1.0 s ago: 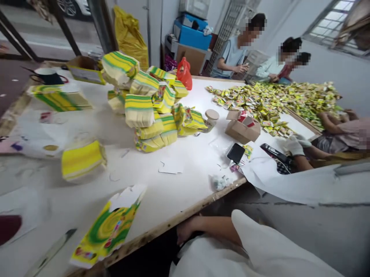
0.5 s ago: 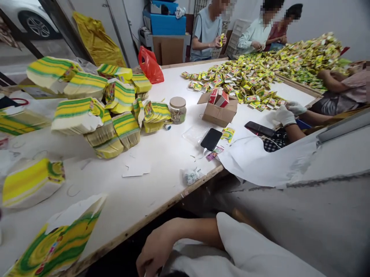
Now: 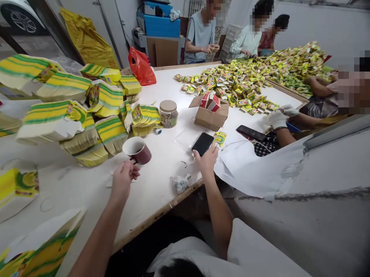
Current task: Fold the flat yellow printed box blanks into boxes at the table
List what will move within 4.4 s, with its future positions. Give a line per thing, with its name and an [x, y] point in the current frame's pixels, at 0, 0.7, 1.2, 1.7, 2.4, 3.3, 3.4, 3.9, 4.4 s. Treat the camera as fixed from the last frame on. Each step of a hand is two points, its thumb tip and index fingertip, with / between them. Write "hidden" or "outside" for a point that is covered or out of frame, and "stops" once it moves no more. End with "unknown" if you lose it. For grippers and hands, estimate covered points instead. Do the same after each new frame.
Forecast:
black smartphone: [202, 144] [203, 143] [197, 141] [213, 138] [208, 138] [198, 142] [197, 142] [191, 141] [191, 141]
crumpled white tissue wad: [182, 184] [182, 184] [182, 184] [182, 184] [182, 184] [182, 184] [182, 184] [176, 177] [195, 167]
right hand: [195, 150]/[212, 142] [204, 144]/[203, 147] [198, 147]/[200, 148] [214, 144]/[212, 144] [210, 142]/[210, 140] [196, 150]/[198, 146] [193, 150]/[196, 146] [171, 173]/[171, 164] [191, 166]/[188, 162]

